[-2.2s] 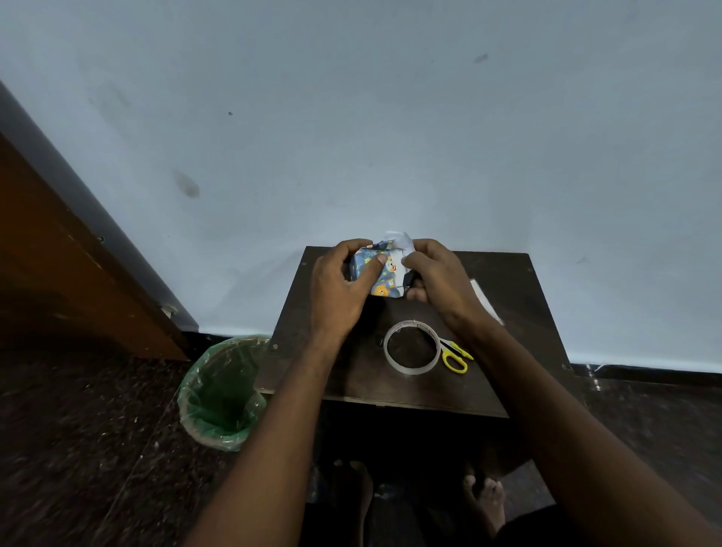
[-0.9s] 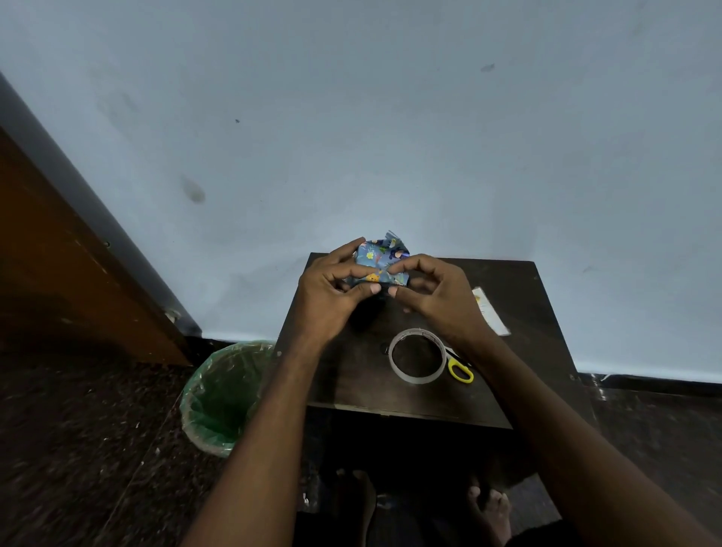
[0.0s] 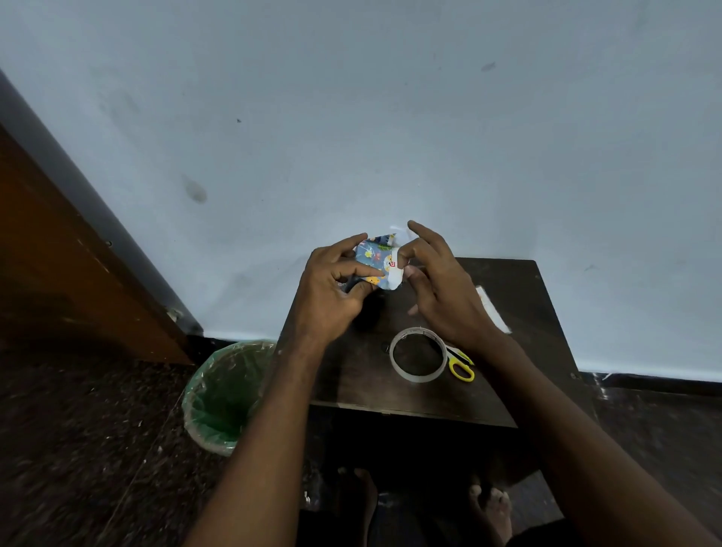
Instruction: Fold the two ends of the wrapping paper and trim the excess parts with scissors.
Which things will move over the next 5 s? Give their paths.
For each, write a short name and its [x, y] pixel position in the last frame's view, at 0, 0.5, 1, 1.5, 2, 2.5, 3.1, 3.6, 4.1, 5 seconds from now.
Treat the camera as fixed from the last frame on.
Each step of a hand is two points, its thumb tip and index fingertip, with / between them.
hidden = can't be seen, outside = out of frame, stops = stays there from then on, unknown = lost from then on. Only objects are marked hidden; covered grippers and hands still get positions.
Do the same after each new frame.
left hand: [371, 282]/[376, 266] [379, 281]/[376, 266] [382, 279]/[381, 266] [378, 277]/[381, 263] [376, 276]/[372, 268] [386, 289]/[377, 270] [389, 277]/[376, 266] [393, 271]/[382, 268] stops
right hand: [414, 269]/[400, 264] [388, 287]/[397, 276] [392, 277]/[391, 271] [389, 279]/[402, 271] [388, 287]/[397, 269] [404, 284]/[394, 259] [404, 271]/[411, 246] [403, 269]/[411, 255] [405, 267]/[405, 264] [403, 268]/[406, 263]

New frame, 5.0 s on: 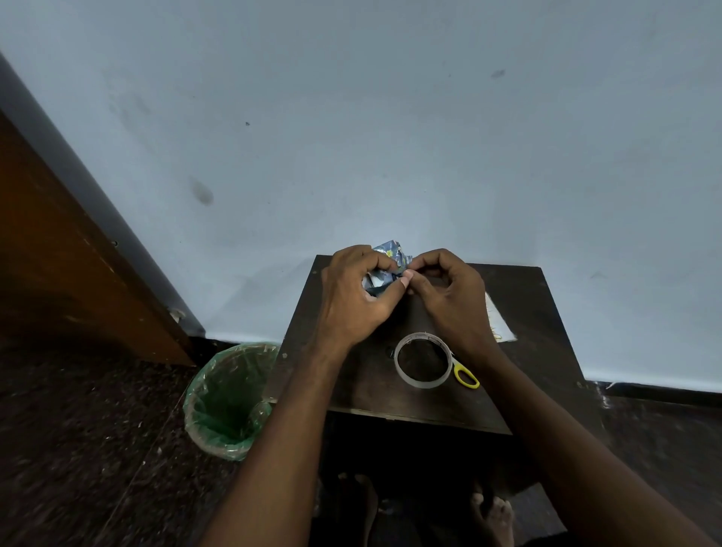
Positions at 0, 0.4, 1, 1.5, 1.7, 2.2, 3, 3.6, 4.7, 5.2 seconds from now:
gift in blue patterned wrapping paper: [385, 266] [387, 270] [387, 267] [390, 272] [391, 272] [393, 259] [371, 286] [369, 321] [363, 344] [350, 320]
left hand: [405, 275]/[393, 274] [393, 274]/[396, 268] [400, 292]/[379, 249] [384, 275]/[375, 264] [380, 273]/[376, 262] [408, 297]/[368, 228] [367, 249]/[361, 221] [359, 249]/[361, 291] [388, 289]/[384, 294] [393, 339]/[390, 288]
right hand: [410, 273]/[413, 268] [410, 274]/[413, 235] [407, 282]/[415, 262] [401, 287]/[412, 267] [402, 287]/[413, 269] [408, 269]/[426, 266] [393, 275]/[393, 254] [396, 278]/[395, 265] [478, 348]/[464, 351] [476, 359]/[477, 350]

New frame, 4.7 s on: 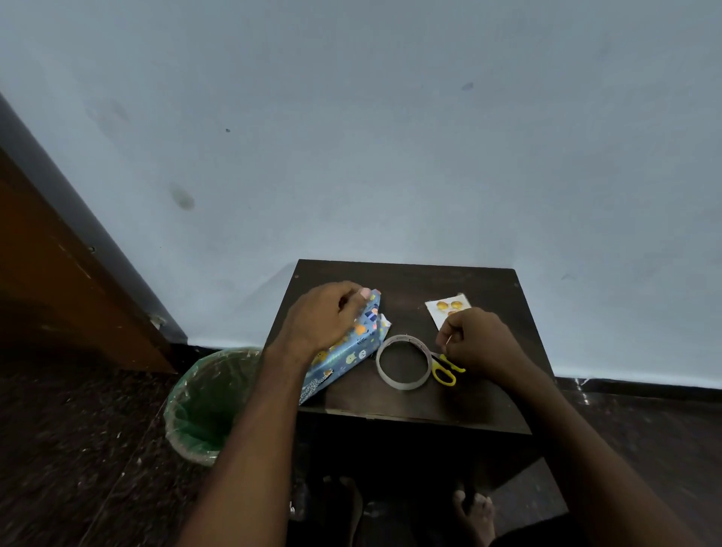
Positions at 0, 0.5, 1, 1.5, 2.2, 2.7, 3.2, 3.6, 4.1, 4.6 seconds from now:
gift in blue patterned wrapping paper: [344, 346] [331, 323] [337, 318] [332, 322] [341, 316] [345, 301] [350, 303] [351, 304] [348, 302] [340, 299]
yellow-handled scissors: [440, 364] [440, 364] [442, 356] [422, 298] [420, 292] [422, 289] [423, 280] [430, 276] [431, 277] [408, 323]
left hand: [367, 292]/[365, 297] [373, 340]/[370, 291] [399, 337]/[378, 292] [385, 310]/[368, 290] [388, 337]/[372, 291] [384, 327]/[374, 259] [391, 330]/[381, 264] [391, 333]/[384, 266] [400, 314]/[385, 272] [385, 298]/[371, 262]
right hand: [455, 347]/[442, 351] [453, 358]/[453, 350] [443, 361]/[449, 342] [425, 316]/[416, 296] [407, 312]/[410, 293] [412, 297]/[414, 286] [416, 292]/[418, 279] [417, 278]/[421, 271] [424, 287]/[421, 273] [408, 335]/[397, 318]

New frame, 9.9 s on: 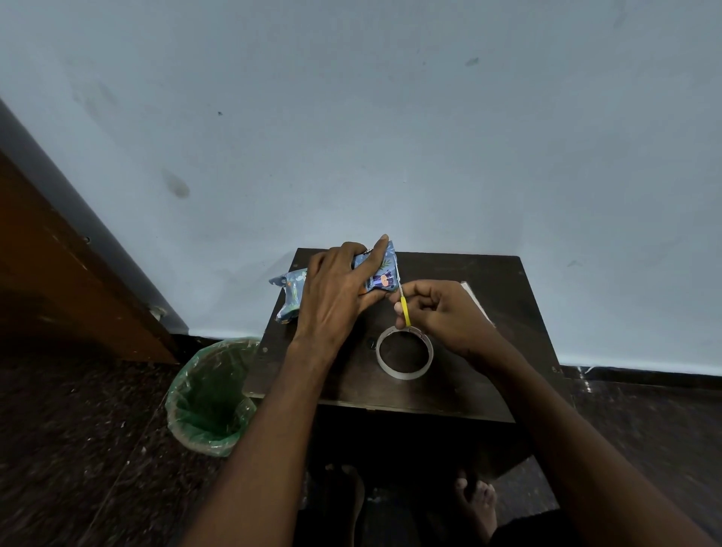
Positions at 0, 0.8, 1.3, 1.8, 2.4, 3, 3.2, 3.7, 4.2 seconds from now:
gift in blue patterned wrapping paper: [337, 283] [337, 284] [339, 284] [332, 284] [334, 285] [355, 278] [372, 276] [384, 279] [384, 278]
yellow-handled scissors: [403, 299] [402, 298] [405, 297] [422, 312] [429, 327] [419, 320] stops
thin wrapping paper scrap: hidden [403, 264] [403, 264] [403, 264] [403, 264] [410, 301] [447, 275] [478, 274] [472, 273]
left hand: [378, 283]/[371, 235] [383, 286]/[374, 237] [386, 285]/[376, 238] [377, 291]/[365, 234] [377, 293]/[368, 237] [399, 283]/[391, 230] [417, 285]/[406, 229] [431, 290]/[417, 228] [433, 289]/[417, 225]
right hand: [402, 306]/[394, 302] [395, 302]/[391, 297] [402, 302]/[396, 299] [425, 322]/[427, 320] [444, 319]/[439, 322] [418, 297]/[420, 298] [455, 277]/[448, 278] [485, 272]/[472, 263] [489, 273]/[476, 265]

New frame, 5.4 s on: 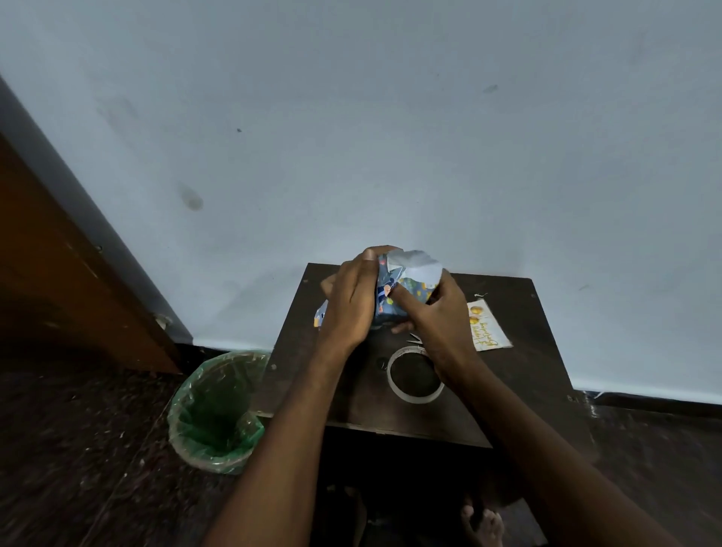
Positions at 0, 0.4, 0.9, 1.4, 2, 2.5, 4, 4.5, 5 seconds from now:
left hand: [368, 250]/[399, 259] [407, 284]/[395, 246] [385, 266]/[392, 258] [368, 259]/[378, 253] [370, 280]/[373, 235] [374, 282]/[383, 245] [375, 270]/[381, 257] [360, 287]/[379, 265] [379, 279]/[381, 266]
right hand: [392, 286]/[408, 273] [411, 282]/[420, 280] [403, 275]/[407, 277] [407, 275]/[397, 266] [399, 291]/[398, 280] [385, 289]/[398, 286] [391, 289]/[391, 271] [401, 288]/[391, 268] [400, 282]/[392, 271]

